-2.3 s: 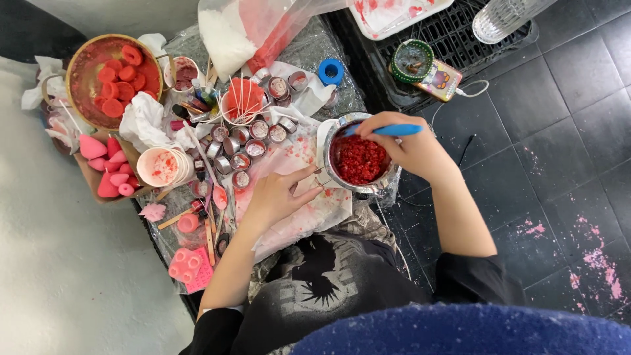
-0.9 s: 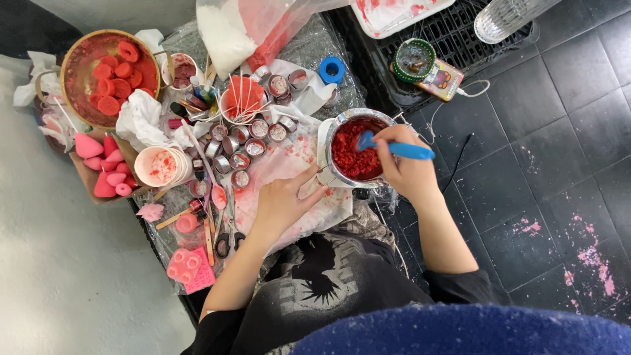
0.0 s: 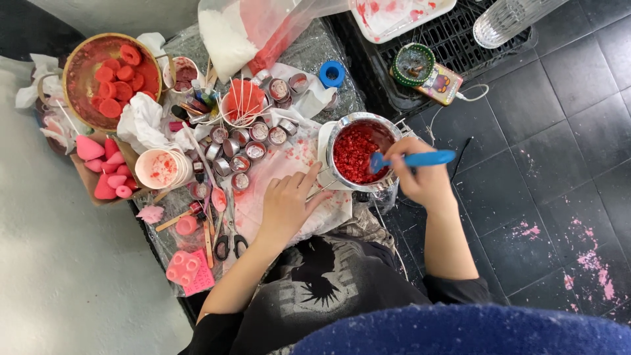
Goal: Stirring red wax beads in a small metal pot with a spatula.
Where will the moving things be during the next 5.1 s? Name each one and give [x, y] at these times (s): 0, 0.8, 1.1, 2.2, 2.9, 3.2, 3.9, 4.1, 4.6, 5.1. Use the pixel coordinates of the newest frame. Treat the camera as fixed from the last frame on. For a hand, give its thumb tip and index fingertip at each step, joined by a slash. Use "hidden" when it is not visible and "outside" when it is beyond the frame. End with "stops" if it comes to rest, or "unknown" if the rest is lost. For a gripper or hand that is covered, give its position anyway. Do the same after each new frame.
blue silicone spatula: [409, 160] [403, 157] [390, 163] [389, 143] [400, 144] [392, 151] [409, 151] [390, 167] [401, 152] [385, 140]
left hand: [330, 195]/[318, 164] [324, 194]/[317, 171] [316, 192]/[307, 169] [316, 194]/[310, 171] [316, 197]/[309, 173] [316, 194]/[311, 170] [315, 196]/[307, 173] [314, 199]/[309, 171] [316, 198]/[311, 174] [319, 193]/[314, 168]
right hand: [395, 155]/[393, 158] [390, 151]/[391, 151] [374, 164]/[375, 167] [377, 146]/[375, 147] [388, 146]/[390, 129] [378, 158]/[376, 150] [400, 135]/[398, 143] [380, 153]/[379, 161] [388, 139]/[383, 145] [374, 149]/[374, 139]

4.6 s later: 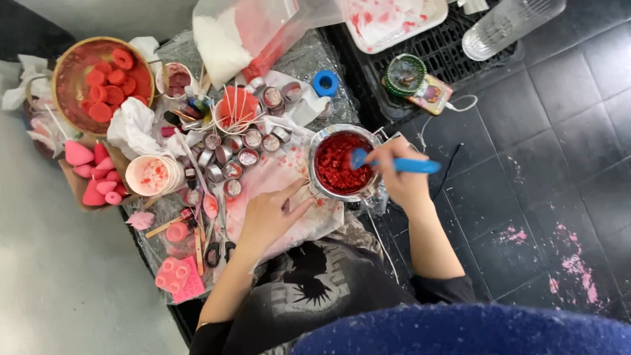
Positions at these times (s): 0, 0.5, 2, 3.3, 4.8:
blue silicone spatula: [393, 163] [378, 152] [403, 151] [402, 150] [391, 147]
right hand: [381, 150]/[376, 157] [368, 161]/[368, 151] [401, 134]/[392, 154] [398, 133]/[389, 153] [384, 137]/[379, 153]

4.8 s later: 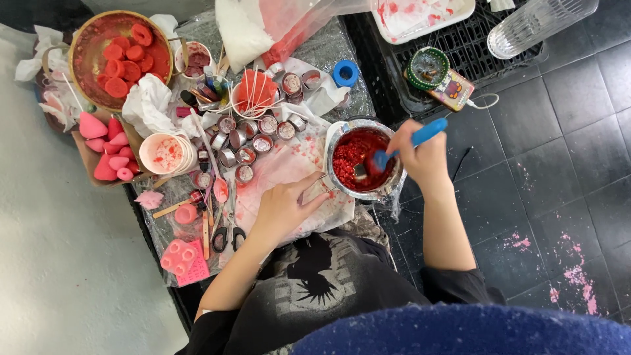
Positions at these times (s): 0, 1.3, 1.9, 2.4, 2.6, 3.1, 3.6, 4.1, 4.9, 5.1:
blue silicone spatula: [408, 143] [415, 160] [399, 135] [394, 177] [386, 164] [410, 141] [417, 153] [413, 150] [375, 138] [388, 139]
right hand: [401, 131]/[395, 148] [400, 165]/[401, 157] [389, 141]/[384, 137] [381, 163]/[376, 177] [378, 150]/[372, 168] [401, 127]/[398, 139] [396, 155]/[422, 134] [396, 151]/[413, 138] [366, 143]/[367, 141] [375, 149]/[379, 143]

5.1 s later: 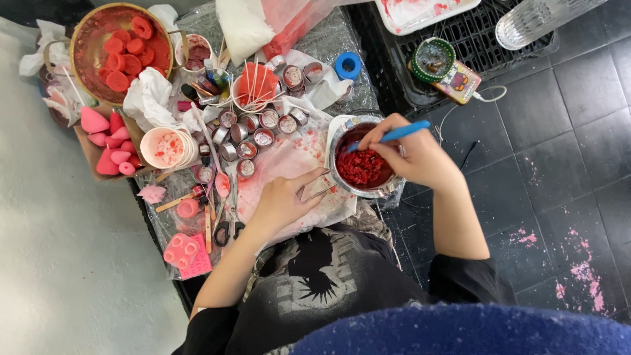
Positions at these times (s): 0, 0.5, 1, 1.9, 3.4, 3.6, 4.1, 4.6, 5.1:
blue silicone spatula: [387, 136] [415, 146] [407, 138] [434, 148] [421, 138] [405, 136] [404, 134] [426, 128] [412, 132]
left hand: [322, 200]/[324, 171] [324, 189]/[314, 169] [325, 189]/[315, 170] [326, 190]/[316, 169] [325, 187]/[317, 165] [325, 186]/[317, 164] [323, 187]/[316, 164] [322, 182]/[312, 155] [322, 186]/[314, 159]
right hand: [374, 146]/[378, 140] [402, 141]/[403, 144] [399, 129]/[392, 135] [436, 132]/[423, 139] [414, 126]/[411, 131] [396, 127]/[395, 131] [395, 123]/[395, 128] [427, 113]/[422, 119] [430, 119]/[455, 101]

